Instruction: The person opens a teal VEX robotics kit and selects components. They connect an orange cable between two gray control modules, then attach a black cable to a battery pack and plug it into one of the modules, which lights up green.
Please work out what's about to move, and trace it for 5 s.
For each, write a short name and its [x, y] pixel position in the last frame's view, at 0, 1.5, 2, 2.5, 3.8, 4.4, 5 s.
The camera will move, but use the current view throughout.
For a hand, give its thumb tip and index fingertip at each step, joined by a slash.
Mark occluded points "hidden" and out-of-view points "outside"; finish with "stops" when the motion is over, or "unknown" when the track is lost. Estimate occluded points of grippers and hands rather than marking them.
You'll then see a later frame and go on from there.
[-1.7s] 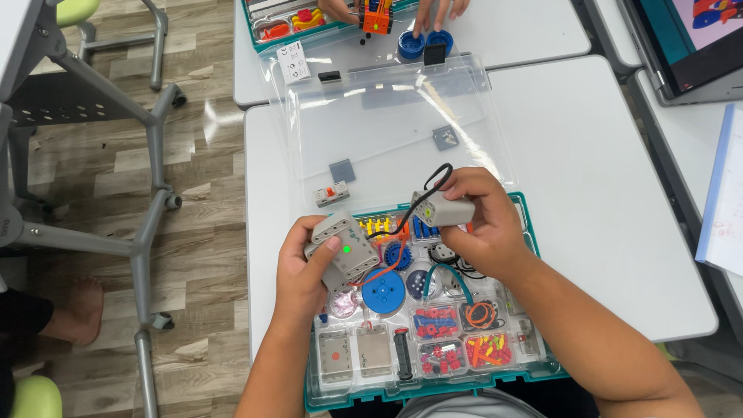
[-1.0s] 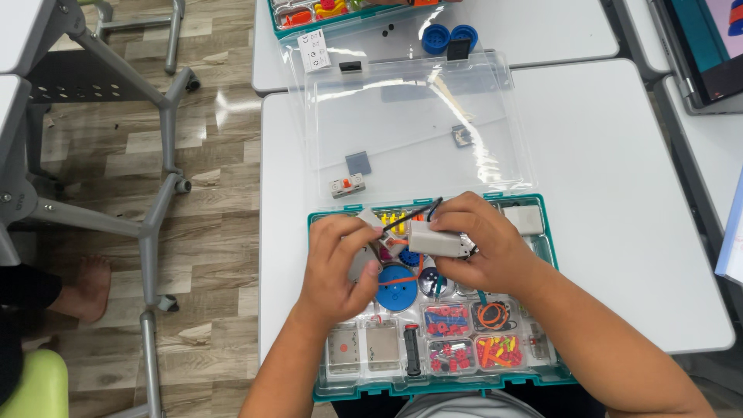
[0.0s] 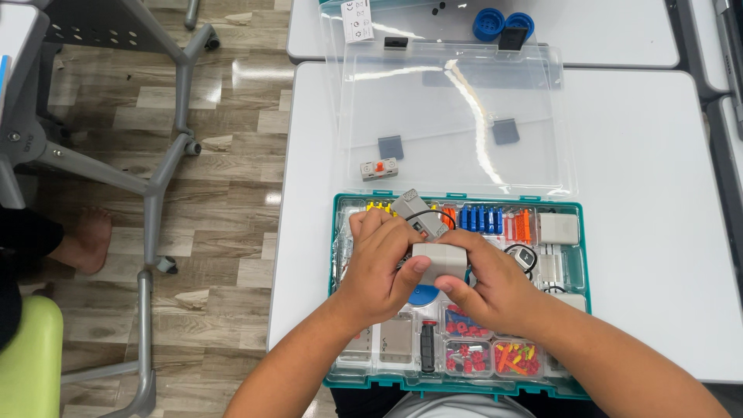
gray motor with green socket and black cable: [439, 262] [430, 255] [423, 250] [425, 254] [446, 246] [445, 258] [341, 213]
gray control modules joined by orange cable: [411, 214] [423, 213] [433, 230] stops
left hand: [427, 263]/[417, 252] [406, 237]/[418, 248] [399, 227]/[426, 218] [421, 271]/[432, 221] [427, 259]/[435, 219] [433, 277]/[431, 241] [308, 196]/[344, 185]
right hand: [437, 284]/[438, 242] [429, 289]/[433, 240] [428, 293]/[432, 228] [428, 288]/[432, 229] [451, 270]/[448, 230] [445, 285]/[438, 239] [550, 263]/[547, 235]

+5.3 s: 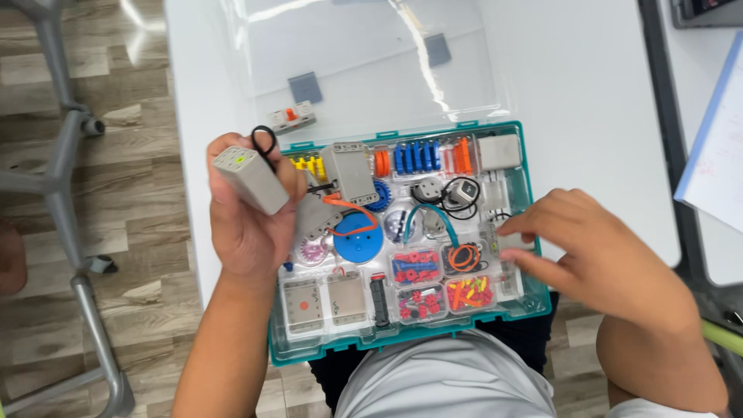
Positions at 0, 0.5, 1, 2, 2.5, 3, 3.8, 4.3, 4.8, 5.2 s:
gray motor with green socket and black cable: [251, 179] [280, 195] [296, 207] [333, 224] [323, 223] [315, 219] [329, 222] [337, 228] [328, 224] [333, 230]
small clear box of orange and yellow pins: [469, 293] [469, 293] [462, 299] [396, 247] [464, 272] [478, 300] hidden hidden [483, 322] [483, 322]
small clear box of red and black parts: [421, 304] [421, 304] [421, 304] [421, 304] [421, 304] [421, 304] [409, 315] [379, 271] [375, 244] [382, 242]
left hand: [220, 181]/[243, 154] [311, 217]/[275, 168] [322, 233]/[299, 179] [363, 260]/[332, 202] [361, 250]/[323, 199] [356, 245]/[317, 192] [359, 255]/[327, 202] [360, 263]/[348, 208] [366, 276]/[336, 205] [374, 274]/[339, 207]
right hand: [503, 261]/[502, 234] [481, 312]/[479, 274] [487, 313]/[468, 284] [404, 247]/[405, 225] [483, 297]/[466, 272] [497, 331]/[489, 307] [414, 345]/[402, 315] [386, 291]/[367, 251] [395, 267]/[352, 243] [406, 271]/[360, 250]

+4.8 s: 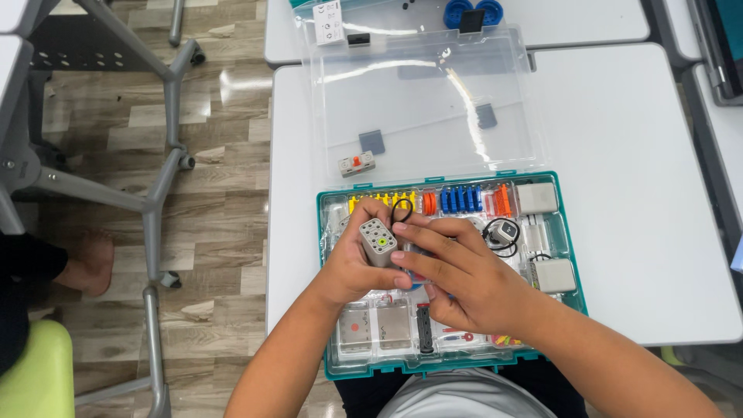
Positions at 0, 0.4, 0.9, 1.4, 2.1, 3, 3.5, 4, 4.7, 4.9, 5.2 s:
gray motor with green socket and black cable: [377, 240] [380, 247] [377, 246] [383, 253] [388, 260] [399, 267] [397, 264] [389, 250] [380, 241] [381, 245] [363, 247]
small clear box of red and black parts: [418, 258] [422, 258] [421, 244] [427, 247] [444, 258] [448, 261] [452, 260] [444, 246] [434, 241] [438, 242] [475, 268]
left hand: [407, 288]/[385, 226] [414, 290]/[387, 228] [413, 280]/[383, 231] [417, 277]/[390, 238] [422, 289]/[397, 245] [430, 293]/[404, 256] [430, 289]/[406, 251] [422, 276]/[398, 237] [414, 260]/[391, 229] [418, 266]/[392, 232] [399, 263]/[379, 233]
right hand: [434, 284]/[399, 254] [443, 288]/[405, 261] [435, 285]/[403, 257] [436, 268]/[419, 251] [470, 239]/[481, 225] [445, 260]/[444, 245] [510, 220]/[504, 210] [487, 285]/[484, 278] [510, 227]/[511, 221] [479, 231]/[465, 227] [483, 278]/[486, 261]

